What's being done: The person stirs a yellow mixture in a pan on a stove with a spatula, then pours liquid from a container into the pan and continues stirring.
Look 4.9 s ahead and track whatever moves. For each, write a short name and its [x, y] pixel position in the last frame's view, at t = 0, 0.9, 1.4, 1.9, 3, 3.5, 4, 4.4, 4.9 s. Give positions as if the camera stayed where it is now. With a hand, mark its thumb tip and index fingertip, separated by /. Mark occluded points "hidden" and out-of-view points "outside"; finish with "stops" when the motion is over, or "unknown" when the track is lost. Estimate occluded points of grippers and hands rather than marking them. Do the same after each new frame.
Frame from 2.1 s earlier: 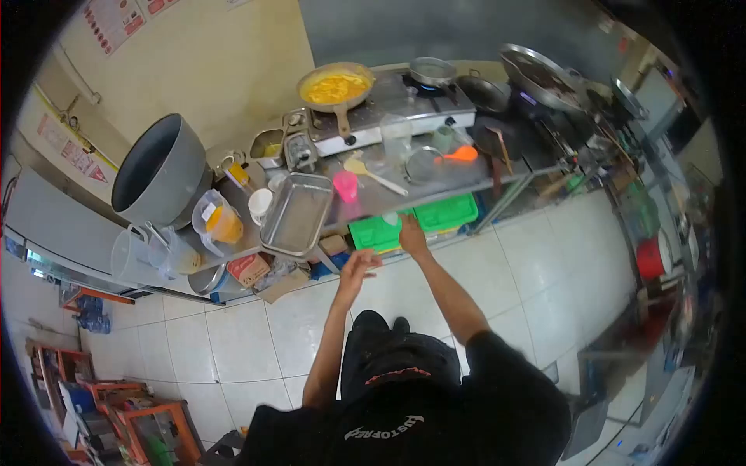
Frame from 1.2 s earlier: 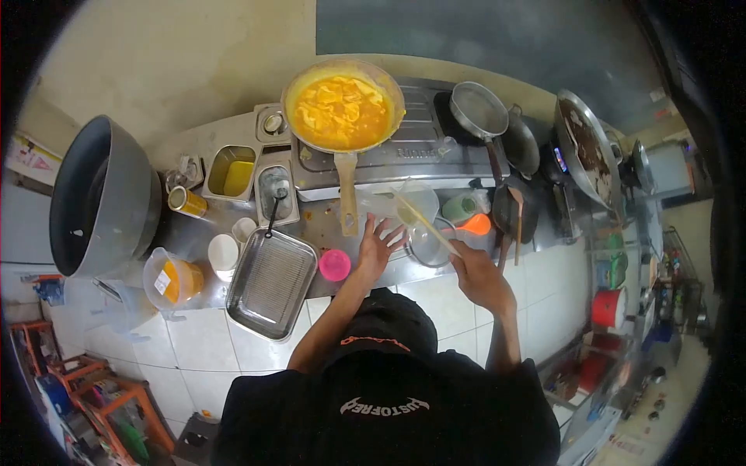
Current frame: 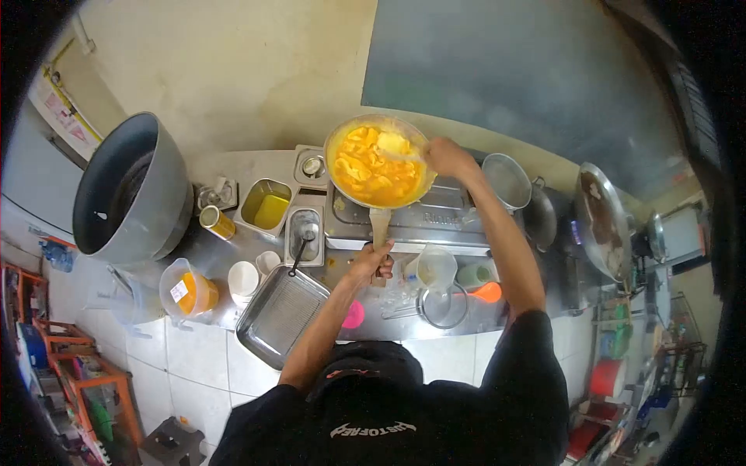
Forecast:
cream spatula: [406, 157] [397, 205] [418, 208] [373, 155] [387, 170] [345, 171] [377, 151] [344, 149] [390, 209]
left hand: [393, 241]/[387, 252] [387, 251]/[388, 259] [387, 254]/[389, 262] [383, 255]/[380, 263] [388, 250]/[387, 259] [376, 243]/[367, 253] stops
right hand: [425, 157]/[429, 158] [415, 207]/[419, 206] [431, 184]/[435, 181] [383, 176]/[389, 175] [396, 167]/[397, 168] [354, 184]/[356, 182] [384, 162]/[390, 171] [346, 157]/[353, 160] [407, 207]/[413, 203]

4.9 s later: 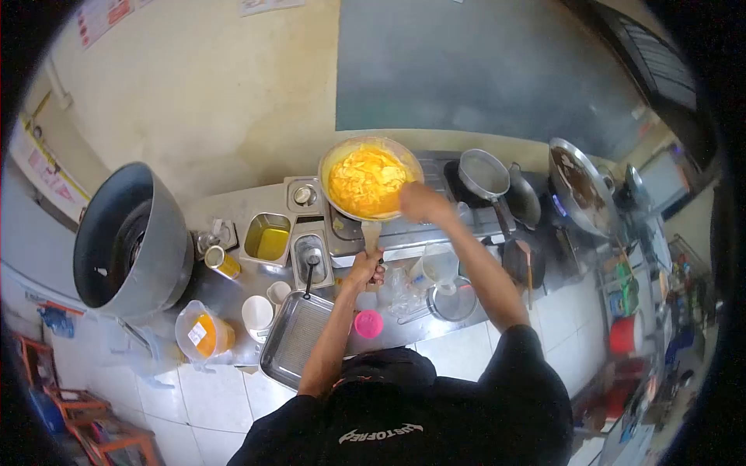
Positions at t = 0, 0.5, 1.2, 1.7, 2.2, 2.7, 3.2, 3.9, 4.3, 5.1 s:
cream spatula: [392, 213] [386, 188] [379, 158] [381, 163] [401, 201] [392, 212] [403, 210] [372, 197] [401, 208] [352, 202]
right hand: [404, 209]/[408, 205] [404, 176]/[404, 168] [399, 160]/[400, 158] [403, 169]/[399, 165] [419, 212]/[417, 211] [416, 210]/[415, 207] [419, 197]/[422, 193] [383, 201]/[381, 201] [422, 199]/[420, 195] [375, 206]/[373, 203]

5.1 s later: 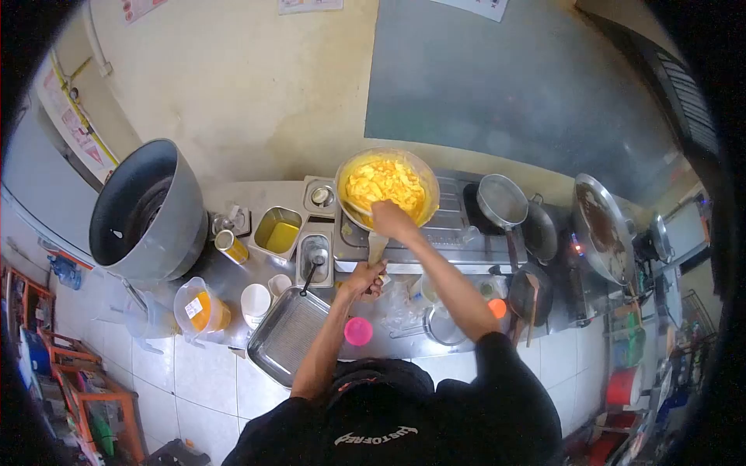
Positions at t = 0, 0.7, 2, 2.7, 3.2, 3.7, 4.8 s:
cream spatula: [359, 210] [353, 175] [420, 206] [426, 204] [416, 218] [388, 175] [393, 198]
right hand: [380, 217]/[380, 214] [354, 198]/[356, 195] [433, 195]/[432, 190] [404, 214]/[404, 215] [435, 209]/[438, 207] [397, 197]/[399, 194] [409, 189]/[413, 188]

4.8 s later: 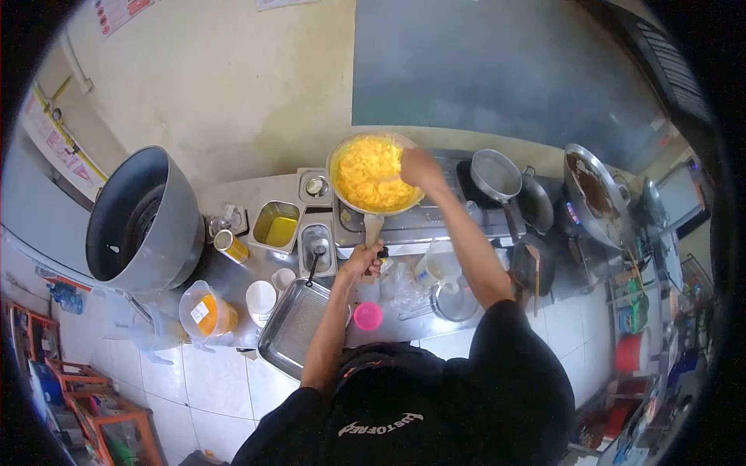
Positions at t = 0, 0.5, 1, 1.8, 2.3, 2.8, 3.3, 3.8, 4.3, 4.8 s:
cream spatula: [390, 178] [422, 188] [415, 199] [386, 168] [387, 167] [355, 180] [379, 200] [366, 152] [375, 179] [381, 168]
left hand: [382, 240]/[378, 252] [389, 240]/[385, 252] [392, 241]/[389, 254] [386, 243]/[384, 254] [389, 242]/[387, 254] [396, 245]/[391, 256] [390, 242]/[386, 255] [381, 242]/[378, 254] [386, 242]/[381, 254] [388, 241]/[384, 252]
right hand: [405, 167]/[409, 167] [428, 171]/[429, 167] [425, 178]/[427, 178] [396, 173]/[399, 170] [398, 166]/[401, 165] [365, 192]/[368, 191] [403, 199]/[406, 198] [380, 162]/[383, 159] [382, 179]/[385, 181] [391, 176]/[394, 172]

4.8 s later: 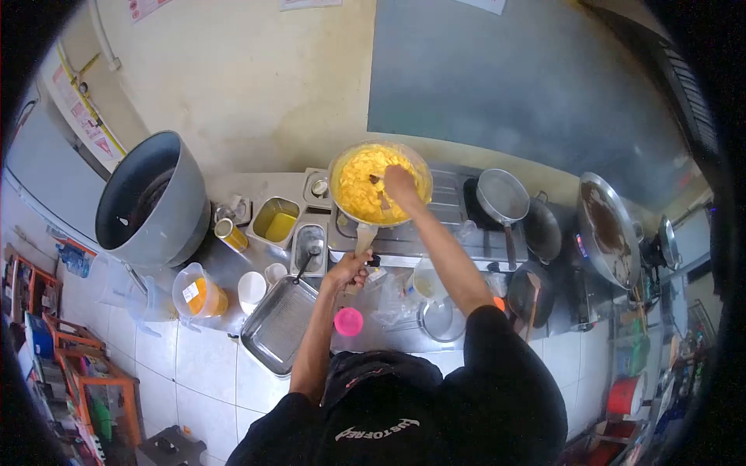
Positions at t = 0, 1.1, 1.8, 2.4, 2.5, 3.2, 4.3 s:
cream spatula: [378, 177] [383, 180] [389, 210] [376, 188] [382, 184] [394, 204] [415, 186]
right hand: [386, 186]/[390, 182] [394, 181]/[396, 181] [399, 194]/[401, 195] [385, 190]/[389, 191] [397, 184]/[400, 182] [404, 183]/[406, 184] [424, 194]/[428, 196]

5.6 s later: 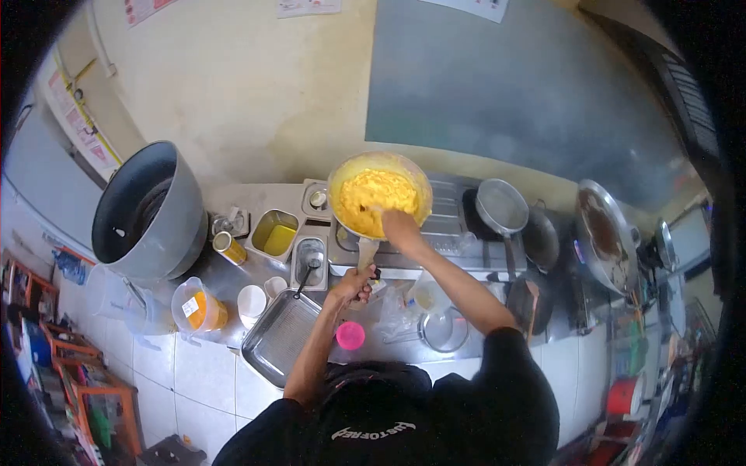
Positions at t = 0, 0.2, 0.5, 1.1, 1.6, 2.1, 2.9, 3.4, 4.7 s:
cream spatula: [378, 211] [383, 208] [364, 192] [404, 214] [419, 216] [382, 228] [363, 215] [387, 198] [377, 226]
right hand: [387, 219]/[388, 223] [400, 203]/[404, 203] [382, 201]/[386, 199] [420, 197]/[425, 200] [428, 196]/[429, 198] [401, 228]/[406, 222] [372, 221]/[377, 219] [396, 206]/[397, 202] [395, 221]/[396, 218]

